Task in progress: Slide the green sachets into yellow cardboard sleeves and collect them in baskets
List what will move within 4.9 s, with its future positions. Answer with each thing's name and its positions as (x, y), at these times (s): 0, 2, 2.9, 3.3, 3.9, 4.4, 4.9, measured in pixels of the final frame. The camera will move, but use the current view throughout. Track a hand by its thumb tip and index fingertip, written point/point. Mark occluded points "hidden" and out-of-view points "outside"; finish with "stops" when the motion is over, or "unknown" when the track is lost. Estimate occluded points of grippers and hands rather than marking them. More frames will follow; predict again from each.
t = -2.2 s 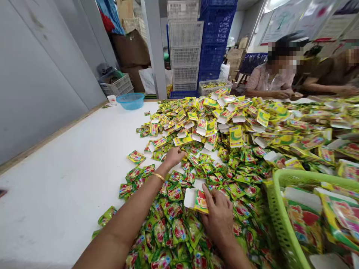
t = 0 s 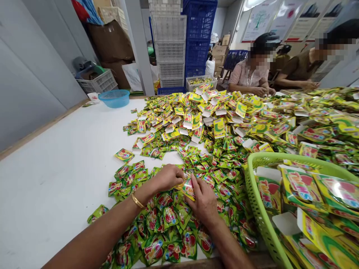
yellow cardboard sleeve: hidden hidden (199, 179) (200, 177) (191, 180) (194, 184) (194, 185)
green sachet: hidden hidden hidden hidden (179, 162) (185, 168) (185, 169)
left hand: (180, 180)/(184, 185) (171, 142)/(167, 131) (199, 151)/(201, 155) (211, 151)/(212, 147) (185, 164)/(181, 161) (188, 174)/(187, 171) (191, 171)/(187, 173)
right hand: (185, 193)/(192, 174) (216, 217)/(208, 203) (201, 186)/(203, 168) (202, 185)/(204, 166) (190, 185)/(193, 170) (191, 186)/(196, 169) (191, 186)/(196, 169)

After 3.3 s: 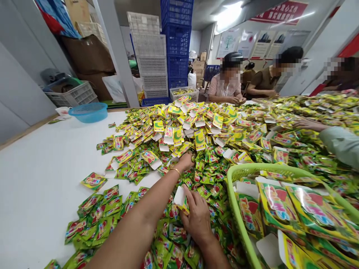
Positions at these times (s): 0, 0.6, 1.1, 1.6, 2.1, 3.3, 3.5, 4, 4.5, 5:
yellow cardboard sleeve: (182, 200) (172, 205) (175, 210) (174, 211) (175, 213) (169, 210) (174, 212) hidden hidden hidden
green sachet: hidden (155, 187) (165, 191) (164, 193) (170, 196) hidden hidden hidden hidden hidden
left hand: (194, 165)/(195, 159) (161, 190)/(158, 184) (167, 197)/(167, 194) (170, 195)/(167, 197) (174, 195)/(167, 204) (177, 223)/(179, 229) (174, 215)/(177, 209) (156, 202)/(158, 199) (157, 179)/(158, 170) (159, 167)/(162, 166)
right hand: (185, 208)/(185, 186) (171, 212)/(173, 192) (172, 213)/(176, 192) (171, 212)/(176, 191) (171, 213)/(177, 192) (168, 219)/(172, 195) (173, 223)/(180, 196) outside (187, 268)/(180, 250) (179, 207)/(177, 198)

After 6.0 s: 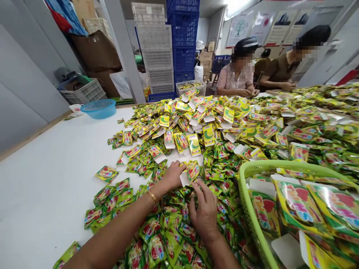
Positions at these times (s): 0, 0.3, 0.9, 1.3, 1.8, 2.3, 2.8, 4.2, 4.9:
yellow cardboard sleeve: (190, 173) (177, 173) (173, 170) (176, 200) (175, 202) (182, 208) (179, 211) hidden hidden
yellow-green sachet: hidden hidden (140, 190) (155, 188) (147, 179) (175, 195) (171, 199) hidden hidden
left hand: (186, 177)/(186, 171) (163, 192)/(165, 194) (141, 188)/(140, 192) (155, 189)/(153, 189) (146, 180)/(142, 175) (175, 193)/(177, 189) (169, 203)/(179, 197) unknown
right hand: (196, 197)/(192, 184) (195, 199)/(185, 184) (182, 173)/(178, 165) (176, 206)/(183, 186) (172, 207)/(176, 188) (177, 207)/(183, 187) (178, 211)/(180, 190) unknown

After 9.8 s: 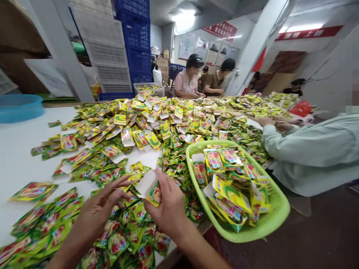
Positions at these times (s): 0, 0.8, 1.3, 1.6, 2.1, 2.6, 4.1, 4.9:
yellow cardboard sleeve: (114, 154) (114, 154) (114, 154) (114, 154) (114, 154) (114, 154) (118, 180) (125, 193)
yellow-green sachet: hidden hidden hidden hidden (130, 192) (119, 185) (75, 196) (95, 197)
left hand: (123, 188)/(129, 178) (104, 185)/(111, 183) (126, 193)/(127, 184) (103, 202)/(106, 197) (126, 188)/(123, 192) (117, 179)/(116, 181) (81, 188)/(81, 193) (103, 191)/(105, 191)

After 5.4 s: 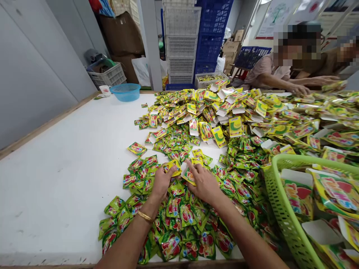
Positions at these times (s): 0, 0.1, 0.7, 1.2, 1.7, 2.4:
yellow cardboard sleeve: (188, 173) (190, 177) (199, 178) stops
yellow-green sachet: (173, 167) (175, 165) (191, 165) (190, 173) (191, 173) (191, 169)
left hand: (179, 165)/(176, 164) (181, 163)/(178, 163) (193, 165)/(192, 166) (191, 168)/(190, 177) (192, 174)/(195, 166) (187, 172)/(187, 174)
right hand: (189, 182)/(186, 161) (189, 182)/(187, 164) (195, 182)/(198, 162) stops

